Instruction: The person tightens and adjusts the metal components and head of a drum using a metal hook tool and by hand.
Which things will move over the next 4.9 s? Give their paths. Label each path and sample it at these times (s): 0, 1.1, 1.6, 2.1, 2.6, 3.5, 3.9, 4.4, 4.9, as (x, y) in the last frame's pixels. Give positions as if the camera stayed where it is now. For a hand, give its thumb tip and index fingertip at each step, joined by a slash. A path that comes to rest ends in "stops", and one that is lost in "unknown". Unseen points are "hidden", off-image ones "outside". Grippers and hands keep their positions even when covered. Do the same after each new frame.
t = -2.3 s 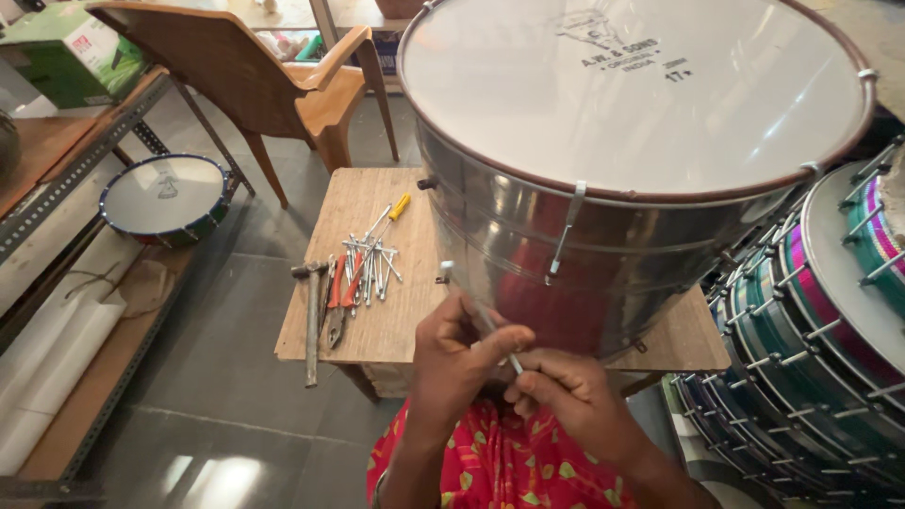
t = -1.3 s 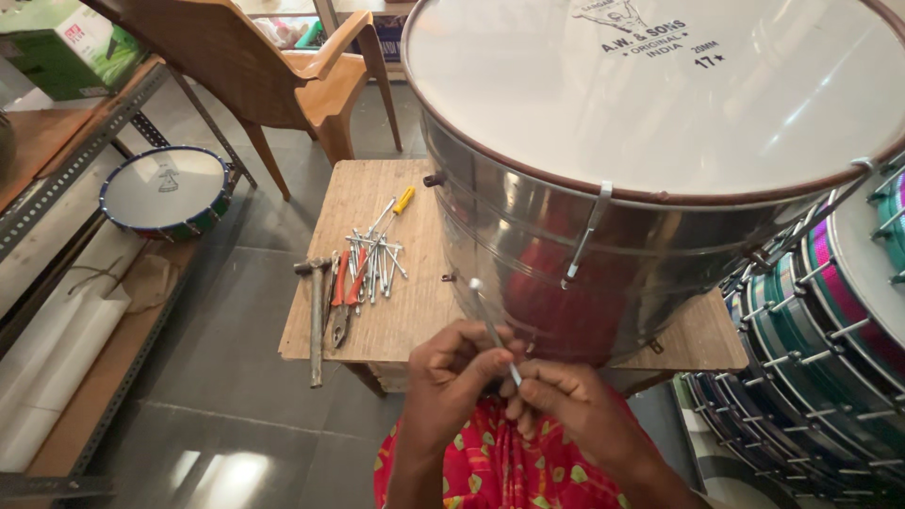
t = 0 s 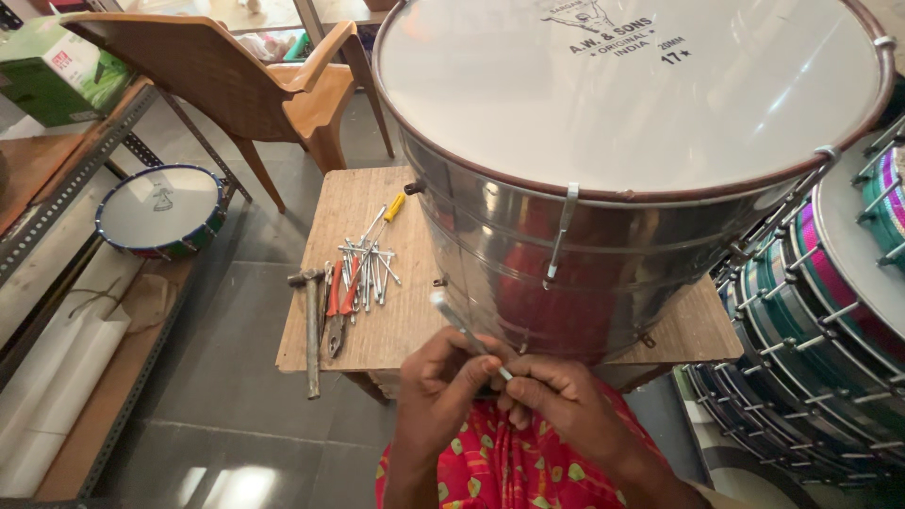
large steel drum with white head: (615, 148) (615, 148) (612, 147) (607, 144) (565, 154) (587, 135) (559, 141) (525, 145) (511, 139)
metal hook tension rod: (472, 336) (559, 338) (696, 287) (692, 292) (737, 227) (717, 267) (678, 299) (636, 258) (603, 221)
left hand: (491, 356)/(488, 347) (537, 375)/(524, 353) (405, 175)/(409, 193) (395, 182)/(412, 217) (427, 227)/(446, 250) (527, 218)/(514, 174) (540, 182)/(559, 151) (543, 191)/(552, 162) (540, 204)/(548, 161)
right hand: (515, 383)/(496, 386) (556, 353)/(551, 344) (709, 279)/(678, 294) (703, 291)/(674, 299) (791, 205)/(744, 223) (735, 254)/(713, 265) (680, 300)/(671, 288) (618, 249)/(633, 246) (589, 226)/(607, 226)

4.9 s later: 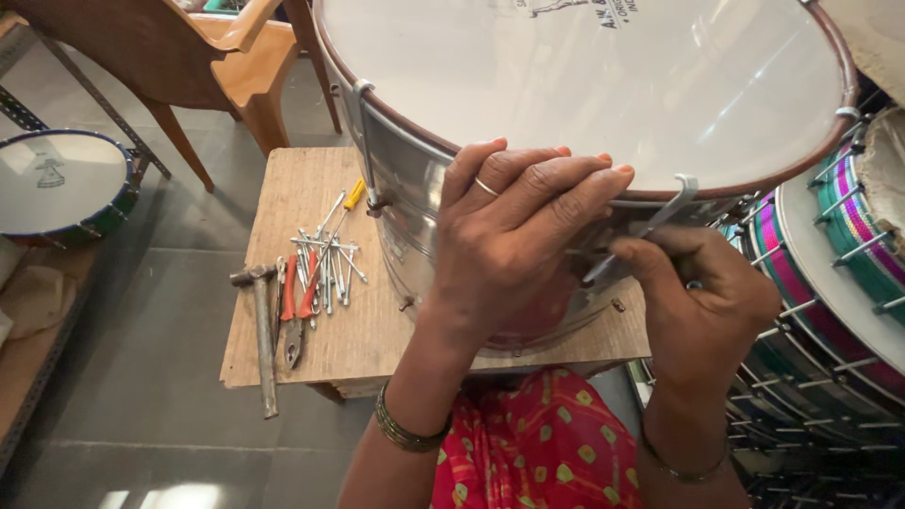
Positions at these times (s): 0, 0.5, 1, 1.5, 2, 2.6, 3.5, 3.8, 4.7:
large steel drum with white head: (573, 141) (594, 142) (616, 142) (616, 134) (612, 124) (644, 108) (599, 100) (593, 114) (595, 136)
left hand: (596, 219)/(619, 170) (643, 221)/(619, 140) (699, 202)/(696, 159) (713, 205)/(676, 191) (676, 217)/(665, 192) (666, 229)/(652, 189) (671, 200)/(656, 192) (663, 214)/(649, 199) (689, 206)/(668, 200)
right hand: (623, 237)/(644, 238) (624, 236)/(627, 239) (622, 238)/(636, 242) (627, 240)/(642, 249) (624, 257)/(633, 282) (609, 264)/(619, 275) (603, 260)/(598, 278) (595, 276)/(605, 275) (501, 377)/(490, 380)

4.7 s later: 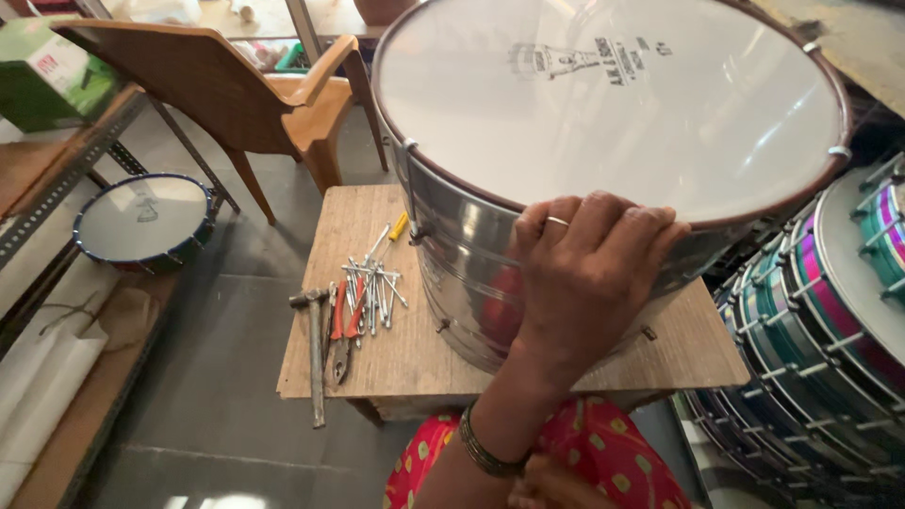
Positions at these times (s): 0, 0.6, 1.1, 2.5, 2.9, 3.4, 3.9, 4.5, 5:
large steel drum with white head: (594, 170) (613, 168) (627, 169) (612, 168) (616, 166) (613, 169) (613, 169) (615, 167) (619, 164)
right hand: (531, 397)/(520, 400) (593, 338)/(579, 330) (601, 318)/(583, 298) (599, 318)/(594, 339) (599, 310)/(582, 324) (604, 320)/(613, 320) (617, 307)/(630, 311) (650, 296)/(662, 313) (641, 307)/(651, 319)

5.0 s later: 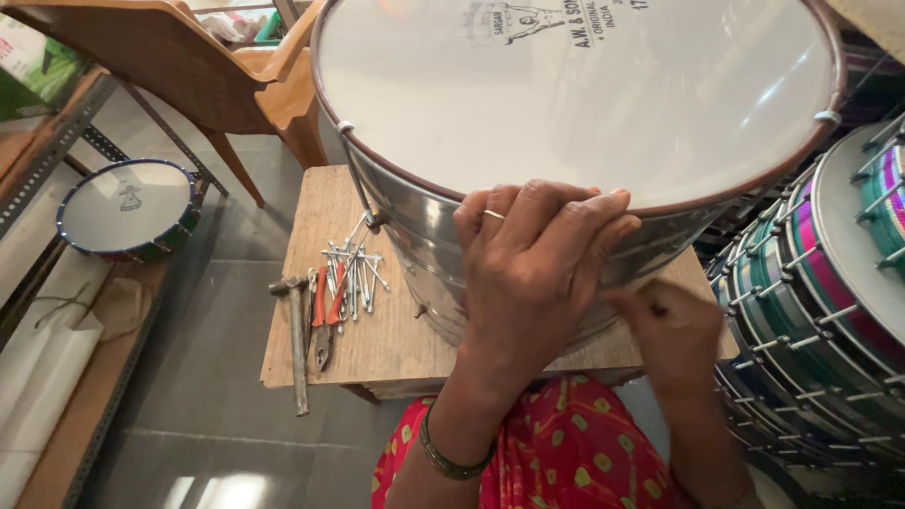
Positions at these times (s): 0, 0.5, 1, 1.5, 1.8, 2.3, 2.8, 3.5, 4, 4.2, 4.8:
left hand: (627, 221)/(616, 196) (634, 224)/(620, 197) (629, 220)/(620, 196) (644, 223)/(630, 200) (638, 221)/(628, 199) (628, 216)/(622, 194) (626, 213)/(614, 203) (555, 245)/(594, 189) (641, 216)/(620, 196) (644, 217)/(622, 197) (635, 211)/(618, 200)
right hand: (614, 293)/(625, 306) (615, 283)/(626, 301) (584, 298)/(585, 314) (590, 300)/(591, 324) (581, 296)/(585, 342) (582, 296)/(594, 347) (578, 301)/(595, 340) (584, 291)/(577, 317) (583, 307)/(592, 339) stops

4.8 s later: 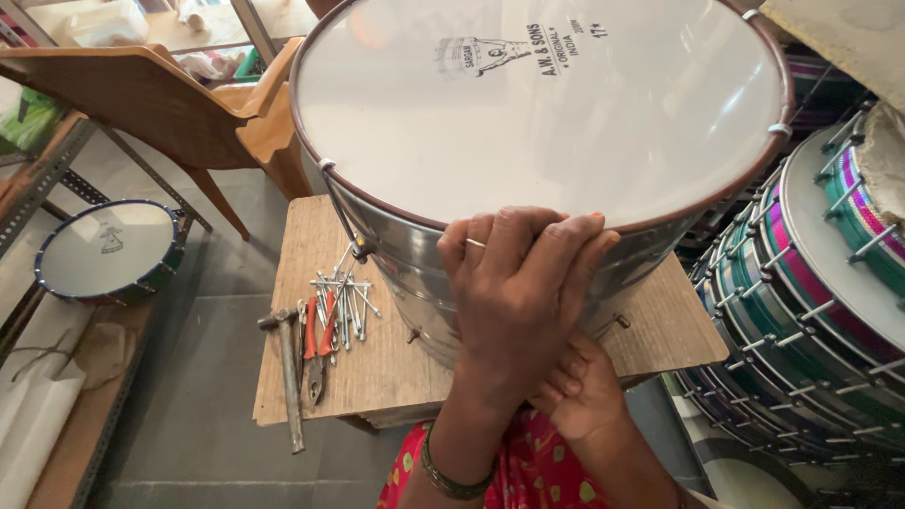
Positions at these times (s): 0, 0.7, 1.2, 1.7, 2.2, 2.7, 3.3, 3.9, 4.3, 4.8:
large steel drum with white head: (534, 173) (529, 175) (542, 177) (537, 183) (526, 173) (522, 176) (525, 181) (546, 196) (541, 204) (508, 191)
metal hook tension rod: hidden hidden (583, 272) (571, 277) hidden hidden hidden (577, 277) (579, 293) hidden
left hand: (605, 234)/(588, 224) (605, 238)/(589, 223) (610, 297)/(534, 232) (609, 263)/(537, 231) (619, 262)/(593, 221) (607, 256)/(587, 224) (603, 253)/(586, 224) (576, 251)/(576, 209) (604, 255)/(578, 240) (588, 251)/(560, 239)
right hand: (566, 321)/(582, 358) (567, 320)/(578, 353) (573, 314)/(566, 339) (571, 320)/(563, 341) (575, 334)/(579, 358) (578, 331)/(592, 359) (573, 331)/(578, 350) (568, 328)/(551, 344) (548, 327)/(558, 323) (550, 322)/(550, 307)

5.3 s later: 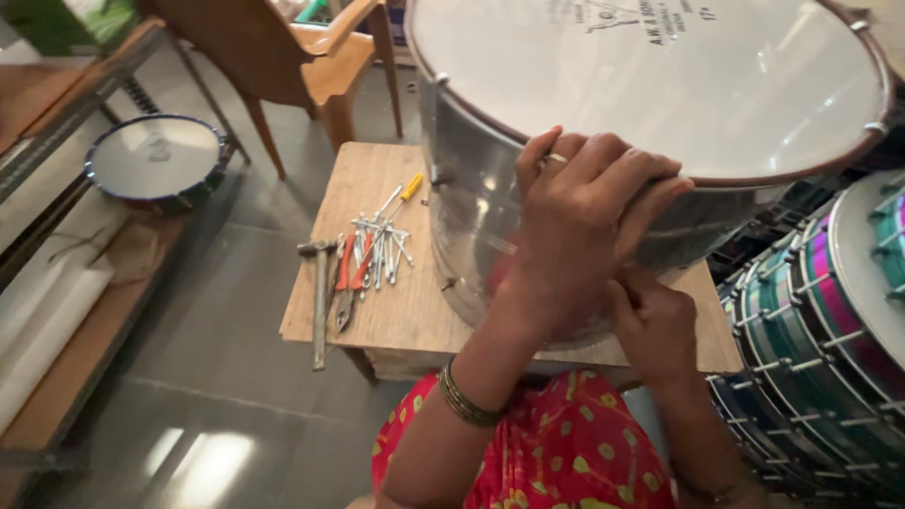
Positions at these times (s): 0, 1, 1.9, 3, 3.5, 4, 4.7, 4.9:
large steel drum with white head: (629, 134) (618, 146) (590, 156) (591, 145) (598, 145) (600, 148) (616, 143) (618, 143)
left hand: (686, 185)/(661, 178) (411, 180)/(423, 170) (450, 202)/(430, 196) (430, 192)/(403, 169) (416, 198)/(342, 161) (427, 196)/(362, 162) (443, 195)/(378, 155) (442, 195)/(377, 154)
right hand: (609, 280)/(610, 273) (602, 193)/(661, 172) (649, 195)/(667, 176) (441, 136)/(426, 70) (442, 139)/(423, 63) (440, 146)/(426, 67) (432, 153)/(427, 69) (433, 153)/(429, 69)

